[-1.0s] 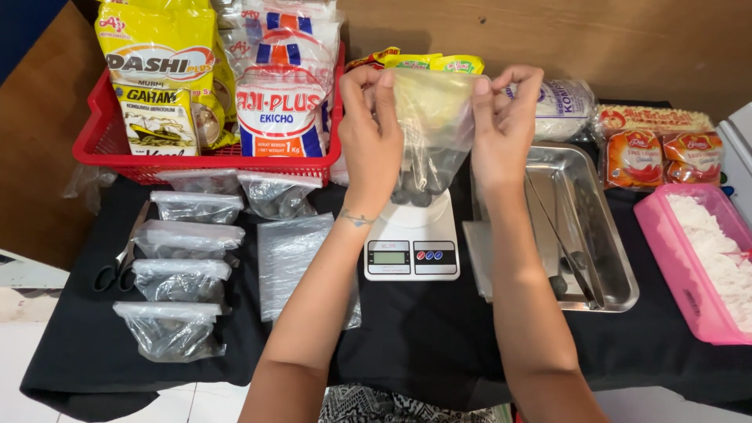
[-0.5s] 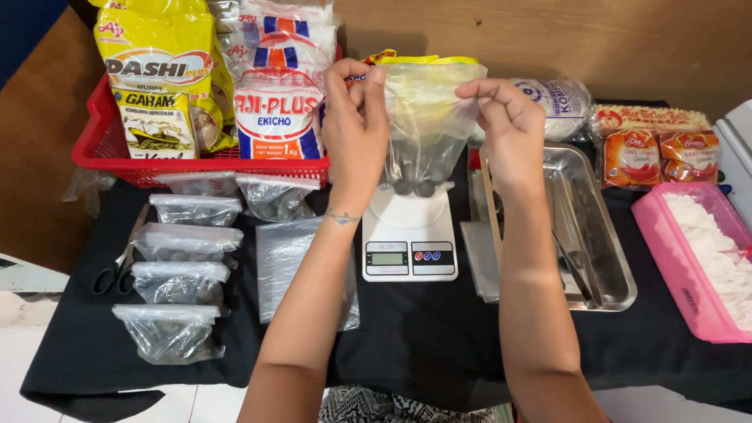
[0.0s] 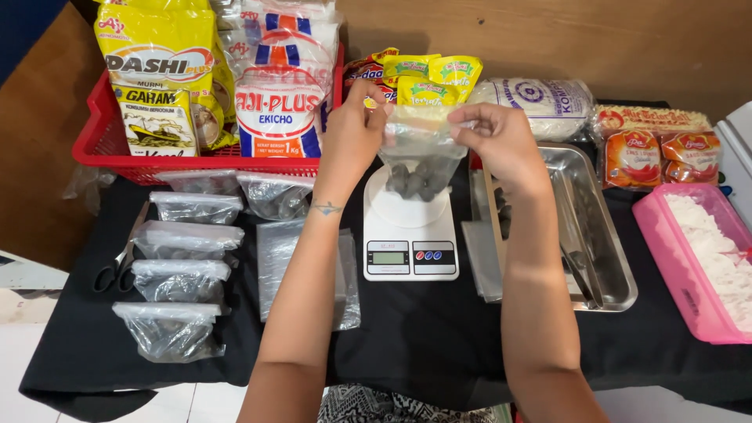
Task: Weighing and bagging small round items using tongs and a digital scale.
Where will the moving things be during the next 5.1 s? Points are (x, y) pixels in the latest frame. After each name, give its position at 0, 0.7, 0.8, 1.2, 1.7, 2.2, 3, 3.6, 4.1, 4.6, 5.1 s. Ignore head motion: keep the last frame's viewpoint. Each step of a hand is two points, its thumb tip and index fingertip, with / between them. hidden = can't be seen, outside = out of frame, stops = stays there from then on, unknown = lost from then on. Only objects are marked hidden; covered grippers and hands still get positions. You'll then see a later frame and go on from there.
clear plastic bag of dark balls: (421, 157) (420, 164) (419, 163) (421, 165) (426, 154) (428, 149) (434, 141) (452, 145) (447, 143) (444, 141) (438, 139)
left hand: (380, 109)/(381, 107) (391, 145)/(398, 127) (390, 143)/(398, 124) (390, 133)/(398, 130) (389, 123)/(385, 110) (398, 126)/(408, 111) (406, 101)/(392, 91) (412, 123)/(414, 105) (402, 108)/(405, 89) (416, 124)/(424, 94) (410, 113)/(415, 108)
right hand: (451, 131)/(447, 120) (445, 145)/(449, 119) (448, 145)/(451, 121) (455, 143)/(457, 131) (471, 123)/(468, 117) (452, 131)/(453, 110) (471, 103)/(468, 106) (488, 100)/(484, 101) (483, 100)/(491, 91) (465, 129)/(470, 100) (467, 116)/(469, 107)

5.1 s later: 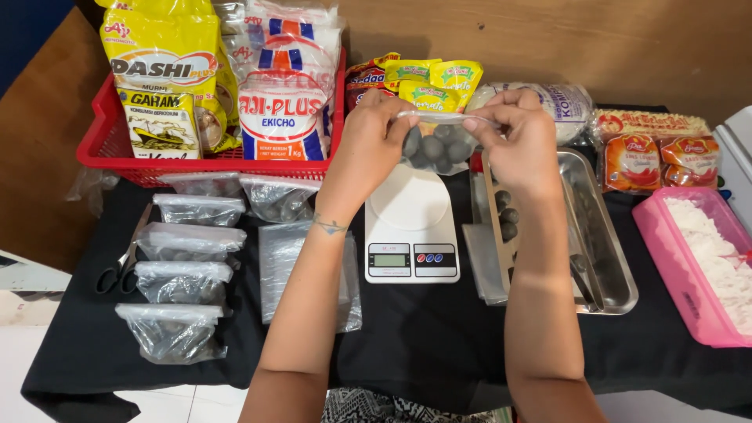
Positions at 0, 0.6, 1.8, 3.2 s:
clear plastic bag of dark balls: (438, 141) (443, 136) (432, 149) (304, 221)
left hand: (411, 116)/(415, 111) (414, 81)/(421, 102) (420, 95)/(416, 134) (271, 209)/(268, 204)
right hand: (467, 119)/(469, 110) (486, 96)/(466, 96) (451, 105)/(447, 145) (330, 190)/(332, 194)

